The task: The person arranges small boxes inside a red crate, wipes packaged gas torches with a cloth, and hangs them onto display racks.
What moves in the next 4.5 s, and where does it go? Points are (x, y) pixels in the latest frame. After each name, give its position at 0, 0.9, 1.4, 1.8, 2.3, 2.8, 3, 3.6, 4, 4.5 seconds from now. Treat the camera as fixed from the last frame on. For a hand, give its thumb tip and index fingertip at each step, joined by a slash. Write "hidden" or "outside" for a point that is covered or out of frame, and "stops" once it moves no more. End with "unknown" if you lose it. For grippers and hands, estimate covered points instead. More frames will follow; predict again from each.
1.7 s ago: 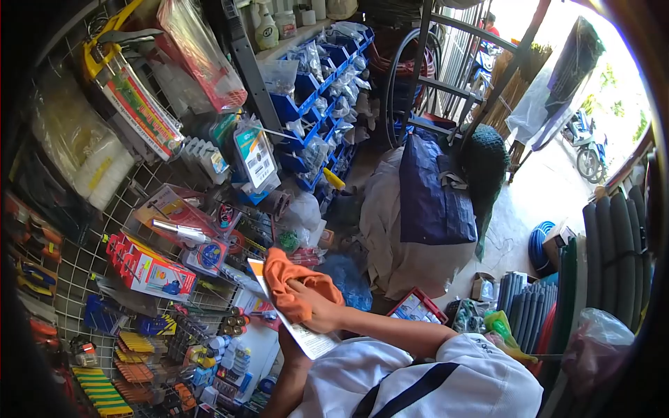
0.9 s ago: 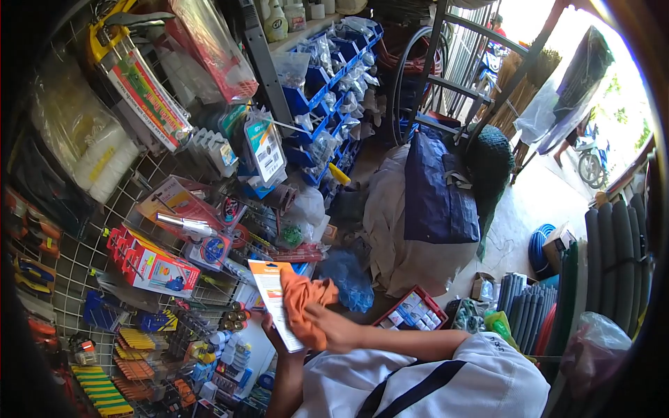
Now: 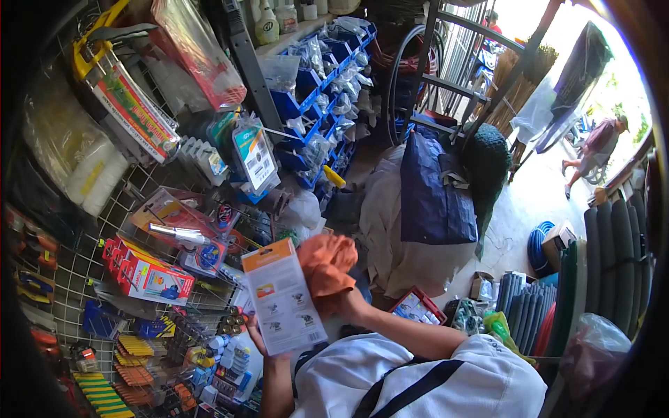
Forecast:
orange cloth: (327, 268) (290, 284) (276, 303) (278, 330) (281, 283) (275, 295) (289, 289) (325, 328) (361, 360) (358, 361)
gas torch in orange blister pack: (283, 297) (277, 317) (279, 329) (251, 317) (260, 325) (274, 337) (255, 333) (267, 342) (267, 326) (266, 311)
left hand: (250, 315)/(269, 296) (259, 323)/(277, 297) (259, 327)/(287, 304) (249, 332)/(267, 302) (255, 329)/(266, 306) (250, 345)/(268, 327) (247, 336)/(264, 309) (263, 351)/(278, 332) (264, 336)/(269, 331) (263, 322)/(259, 328)
right hand: (327, 274)/(313, 280) (286, 323)/(275, 299) (280, 337)/(272, 321) (286, 362)/(269, 336) (274, 329)/(262, 312) (276, 322)/(260, 306) (295, 304)/(289, 294) (333, 334)/(333, 328) (368, 373)/(370, 370) (361, 368)/(367, 368)

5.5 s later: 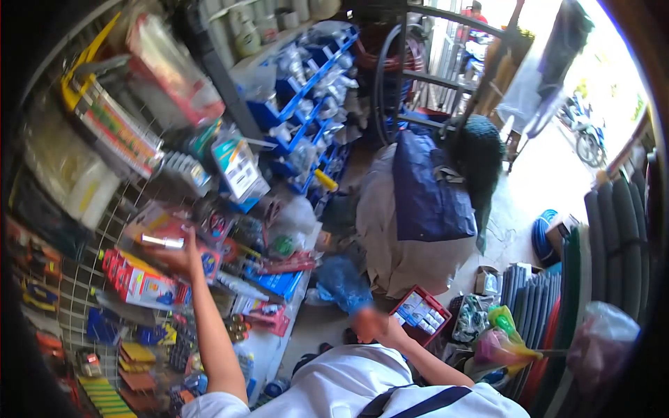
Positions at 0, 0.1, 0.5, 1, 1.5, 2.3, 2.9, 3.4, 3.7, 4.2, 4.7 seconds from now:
orange cloth: (367, 324) (375, 323) (372, 305) (276, 352) (276, 327) (295, 335) (268, 303) (289, 313) (306, 300) (290, 302) (221, 367)
gas torch in orange blister pack: (167, 239) (169, 244) (181, 267) (235, 304) (240, 291) (224, 299) (277, 323) (282, 304) (268, 309) (257, 316) (226, 372)
left hand: (191, 228)/(145, 245) (192, 233)/(145, 249) (213, 268)/(169, 269) (232, 336)/(252, 297) (232, 329)/(246, 301) (208, 320)/(226, 284) (235, 330)/(259, 297) (254, 323)/(273, 294) (242, 326)/(265, 298) (241, 333)/(240, 320) (221, 390)/(224, 366)
right hand: (372, 329)/(373, 321) (378, 329)/(377, 319) (374, 308)/(373, 295) (271, 362)/(262, 342) (261, 349)/(230, 313) (299, 338)/(281, 309) (261, 311)/(223, 279) (283, 337)/(250, 297) (310, 303)/(299, 271) (279, 302)/(270, 315) (232, 381)/(192, 352)

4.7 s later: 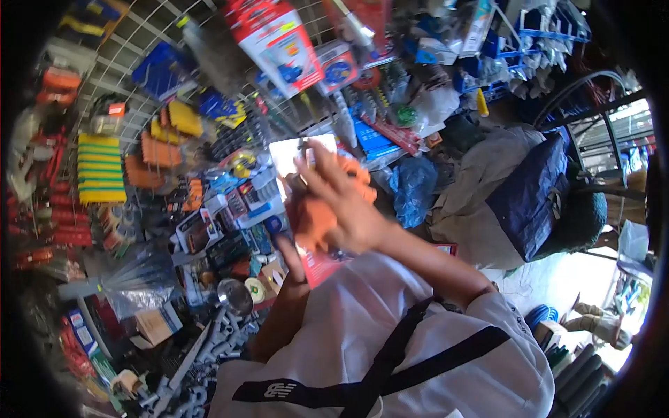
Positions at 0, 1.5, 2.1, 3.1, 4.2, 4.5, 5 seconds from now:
orange cloth: (326, 204) (287, 249) (367, 236) (418, 241) hidden hidden hidden
gas torch in orange blister pack: (311, 207) (309, 232) (336, 217) (331, 164) (339, 154) stops
left hand: (288, 227)/(307, 195) (255, 241)/(268, 246) (316, 218)/(318, 220) (335, 169)/(330, 162) outside outside outside
right hand: (320, 227)/(301, 161) (282, 250)/(283, 251) (364, 243)/(367, 230) (422, 243)/(420, 235) (358, 279)/(357, 267) (367, 288)/(368, 277) (415, 315)/(414, 309)

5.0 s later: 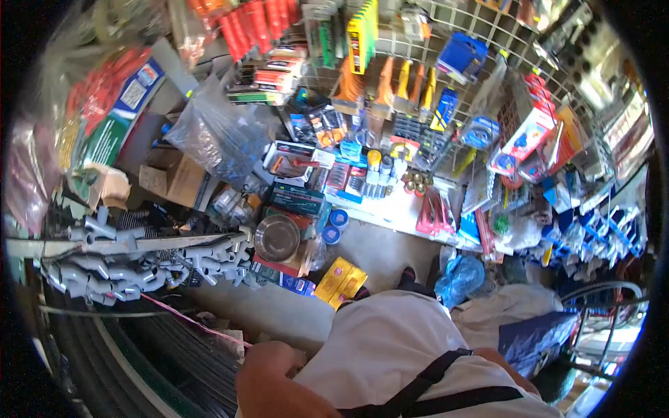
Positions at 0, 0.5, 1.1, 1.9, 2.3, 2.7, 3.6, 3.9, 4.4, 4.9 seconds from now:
orange cloth: hidden hidden (483, 338) (550, 182) (555, 225) (535, 254) (416, 222) (386, 237) (399, 231) (389, 235)
gas torch in orange blister pack: (562, 141) (562, 141) (562, 141) (563, 147) (573, 176) (544, 206) (426, 257) (395, 239) (365, 238) (386, 235)
left hand: outside (338, 411)/(324, 394) (570, 326)/(564, 321) (486, 227)/(476, 234) (460, 241)/(458, 244) (462, 238)/(461, 229) (418, 273)/(412, 249) (399, 265)/(389, 244) (377, 264)/(364, 239) (384, 240)/(376, 218)
right hand: (454, 355)/(449, 353) (460, 363)/(450, 358) (475, 316)/(477, 316) (561, 167)/(563, 170) (570, 199)/(567, 204) (539, 233)/(531, 237) (398, 222)/(405, 187) (382, 250)/(389, 216) (402, 239)/(398, 232) (397, 248)/(387, 228)

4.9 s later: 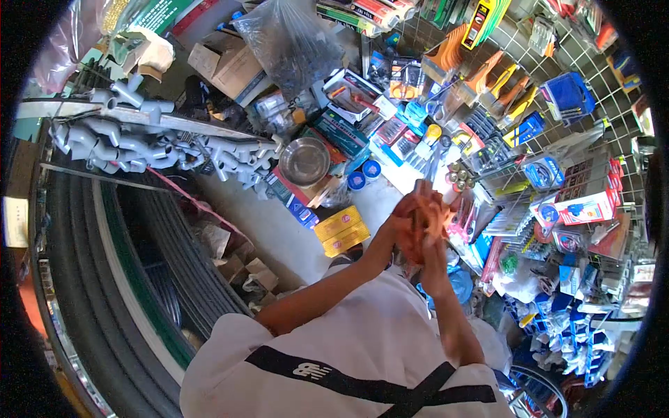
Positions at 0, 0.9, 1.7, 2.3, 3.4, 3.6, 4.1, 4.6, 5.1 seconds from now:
orange cloth: (421, 222) (439, 257) (446, 260) (440, 264) (461, 242) (456, 266) (514, 232) (485, 265) (491, 274)
gas torch in orange blister pack: (420, 222) (450, 222) (460, 216) (448, 211) (462, 240) (463, 235) (498, 265) (476, 235) (480, 252)
left hand: (413, 223)/(415, 196) (405, 226)/(442, 218) (419, 238)/(441, 228) (418, 227)/(434, 224) (440, 240)/(451, 233) (444, 239)/(452, 231) (482, 266)/(483, 266) (467, 229)/(472, 237) (476, 238)/(482, 251)
right hand: (422, 239)/(422, 213) (424, 290)/(424, 254) (433, 278)/(433, 253) (431, 285)/(427, 258) (468, 237)/(474, 207) (462, 258)/(474, 229) (523, 229)/(522, 218) (480, 264)/(483, 247) (474, 262)/(487, 250)

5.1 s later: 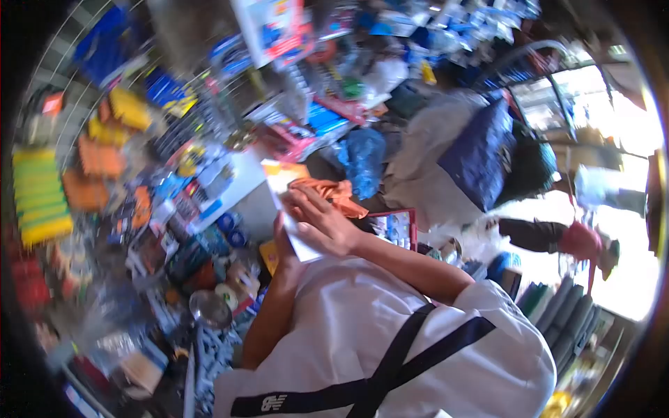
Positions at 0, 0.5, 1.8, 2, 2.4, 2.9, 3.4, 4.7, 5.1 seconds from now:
orange cloth: (327, 198) (328, 182) (381, 191) (382, 189) (350, 120) (355, 70) (331, 56) (397, 78) (283, 197)
gas torch in orange blister pack: (295, 209) (273, 186) (284, 134) (291, 134) (286, 138) (286, 138) (286, 138) (286, 138) hidden
gas torch in orange blister pack: outside outside outside outside outside outside outside (378, 31) (228, 227)
left hand: (276, 211)/(298, 195) (276, 181)/(299, 181) (291, 127)/(268, 129) (291, 131)/(274, 125) (310, 170)/(294, 163) (280, 283)/(271, 281) (286, 282)/(279, 279) (363, 133)/(315, 85) (274, 209)/(264, 182)
right hand: (302, 231)/(295, 197) (320, 216)/(312, 190) (378, 184)/(378, 186) (381, 181)/(380, 183) (355, 105)/(350, 104) (364, 26)/(355, 19) (313, 24)/(315, 16) (363, 61)/(381, 42) (281, 214)/(269, 193)

